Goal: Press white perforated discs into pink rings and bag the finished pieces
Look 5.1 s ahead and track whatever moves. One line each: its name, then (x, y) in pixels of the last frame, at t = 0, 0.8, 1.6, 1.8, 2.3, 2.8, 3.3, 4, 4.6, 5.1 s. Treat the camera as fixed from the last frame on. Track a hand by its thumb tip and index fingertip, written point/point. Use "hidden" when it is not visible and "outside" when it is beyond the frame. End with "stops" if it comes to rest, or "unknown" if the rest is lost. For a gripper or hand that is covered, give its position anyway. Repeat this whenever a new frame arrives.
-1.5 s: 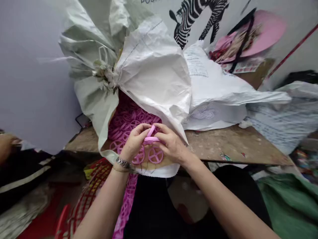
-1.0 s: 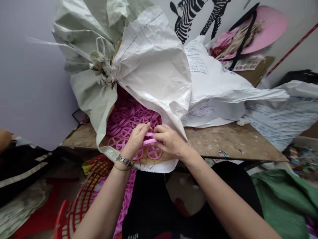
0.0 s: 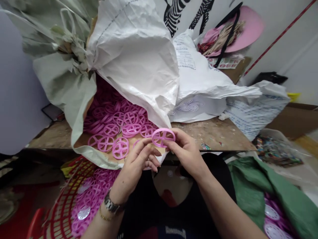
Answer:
pink spoked ring: (163, 137) (162, 146) (163, 152) (164, 152) (160, 147) (158, 144) (163, 148) (167, 154) (170, 151) (176, 148)
white perforated disc: hidden hidden hidden hidden (186, 109) (189, 116) (165, 148) (167, 158) (170, 152) (177, 150)
left hand: (152, 143)/(156, 140) (162, 144)/(161, 146) (163, 149)/(164, 152) (163, 149)/(166, 153) (160, 146)/(160, 147) (159, 144)/(158, 143) (164, 150)/(164, 144) (166, 155)/(171, 155) (169, 157)/(171, 146) (170, 156)/(170, 141)
right hand: (164, 139)/(160, 136) (190, 112)/(189, 110) (187, 113)/(184, 110) (187, 111)/(186, 109) (182, 111)/(184, 107) (193, 113)/(196, 115) (168, 147)/(174, 149) (170, 155)/(169, 158) (171, 154)/(170, 150) (178, 150)/(177, 142)

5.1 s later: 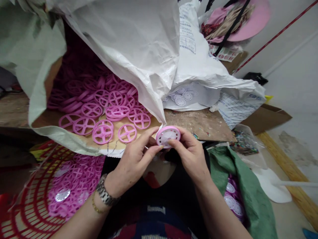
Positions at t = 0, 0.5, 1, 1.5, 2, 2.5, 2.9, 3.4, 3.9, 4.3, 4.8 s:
pink spoked ring: (168, 135) (196, 123) stops
white perforated disc: (168, 137) (196, 122) stops
pink spoked ring: (127, 133) (129, 133) (137, 132) (156, 139) (149, 135) (145, 135) (144, 134) (150, 135) (154, 138) (155, 141) (156, 144)
white perforated disc: hidden hidden hidden hidden hidden (179, 99) (182, 97) (158, 133) (154, 140) (155, 145) (156, 146)
left hand: (159, 144)/(161, 128) (134, 138)/(129, 123) (142, 138)/(134, 113) (155, 144)/(158, 132) (147, 133)/(150, 131) (143, 132)/(146, 128) (143, 132)/(145, 128) (152, 136)/(152, 131) (152, 139)/(156, 135) (154, 144)/(160, 136) (157, 142)/(163, 137)
right hand: (169, 138)/(168, 129) (196, 123)/(198, 117) (181, 130)/(177, 121) (157, 142)/(152, 129) (174, 108)/(173, 110) (177, 103)/(183, 102) (184, 99)/(188, 101) (164, 133)/(168, 134) (161, 138)/(162, 128) (160, 141)/(158, 139) (161, 140)/(160, 144)

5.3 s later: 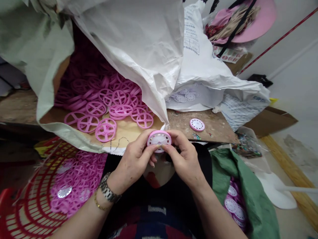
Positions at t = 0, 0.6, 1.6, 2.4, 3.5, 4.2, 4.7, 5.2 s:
pink spoked ring: (159, 140) (180, 132) (198, 123) stops
white perforated disc: (159, 141) (180, 133) (198, 122) stops
pink spoked ring: (145, 120) (145, 120) (145, 120) (144, 125) (146, 129) (147, 133) (151, 132) (152, 135)
white perforated disc: hidden hidden hidden hidden hidden (189, 94) (170, 123) (154, 135)
left hand: (159, 143)/(161, 133) (162, 144)/(163, 126) (142, 129)/(143, 121) (142, 128)/(139, 131) (146, 127)/(146, 127) (149, 129)/(149, 127) (153, 132)/(153, 126) (155, 136)/(157, 130)
right hand: (163, 144)/(161, 136) (184, 132)/(182, 128) (204, 122)/(203, 120) (177, 137)/(172, 129) (182, 102)/(181, 97) (190, 95)/(188, 96) (177, 123)/(178, 123) (161, 134)/(164, 132)

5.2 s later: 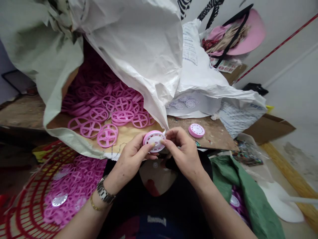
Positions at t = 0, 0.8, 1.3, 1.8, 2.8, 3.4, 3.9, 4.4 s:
pink spoked ring: (153, 141) (160, 147) (161, 145) (168, 151) (199, 128) stops
white perforated disc: (156, 141) (161, 151) (161, 146) (168, 155) (200, 126) stops
pink spoked ring: (140, 120) (140, 120) (140, 120) (140, 120) (140, 120) (141, 119) (141, 118) (155, 137)
left hand: (156, 142)/(158, 136) (158, 147)/(161, 150) (161, 149)/(162, 138) (164, 153)/(169, 148) (146, 135)/(145, 131) (141, 125)/(138, 120) (144, 122)/(140, 125) (149, 135)/(151, 140)
right hand: (163, 140)/(165, 139) (164, 146)/(162, 150) (164, 149)/(162, 142) (169, 146)/(166, 150) (203, 123)/(200, 124) (206, 126)/(204, 124) (194, 132)/(190, 129) (169, 135)/(165, 128)

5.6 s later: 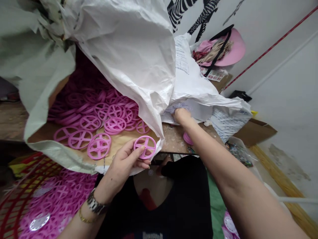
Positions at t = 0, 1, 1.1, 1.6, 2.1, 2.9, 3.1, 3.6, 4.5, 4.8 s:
pink spoked ring: (145, 147) (155, 158) (156, 160) (158, 156) (160, 160) (164, 163) (163, 161) (164, 158) (194, 133) (195, 133)
white perforated disc: hidden (167, 150) (165, 155) (163, 152) (160, 161) (163, 166) (162, 162) (164, 159) (194, 131) (196, 132)
left hand: (147, 146)/(146, 141) (148, 157)/(157, 155) (150, 159)/(158, 155) (157, 164)/(157, 144) (159, 161)/(161, 153) (165, 165)/(168, 161) (162, 166)/(165, 153) (164, 163)/(163, 146) (141, 136)/(141, 130) (145, 133)/(143, 133)

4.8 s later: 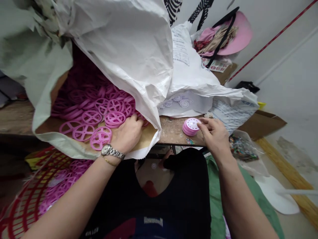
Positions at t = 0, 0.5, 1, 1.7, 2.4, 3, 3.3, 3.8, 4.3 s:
pink spoked ring: (142, 121) (141, 123) (149, 139) (147, 137) (146, 134) (154, 138) (156, 140) (159, 143) (190, 127)
white perforated disc: hidden hidden hidden (185, 102) (182, 105) (155, 140) (157, 145) (160, 147) (190, 129)
left hand: (143, 125)/(142, 126) (144, 125)/(142, 130) (143, 134)/(146, 138) (146, 133)/(148, 137) (145, 132)/(147, 131) (152, 140)/(156, 134) (154, 142)/(160, 140) (160, 146)/(164, 139) (158, 144)/(159, 131)
right hand: (199, 123)/(198, 120) (181, 134)/(177, 130) (152, 135)/(152, 132) (185, 101)/(188, 100) (183, 103)/(188, 104) (157, 137)/(158, 132) (159, 141)/(159, 144) (162, 141)/(161, 145) (190, 125)/(192, 124)

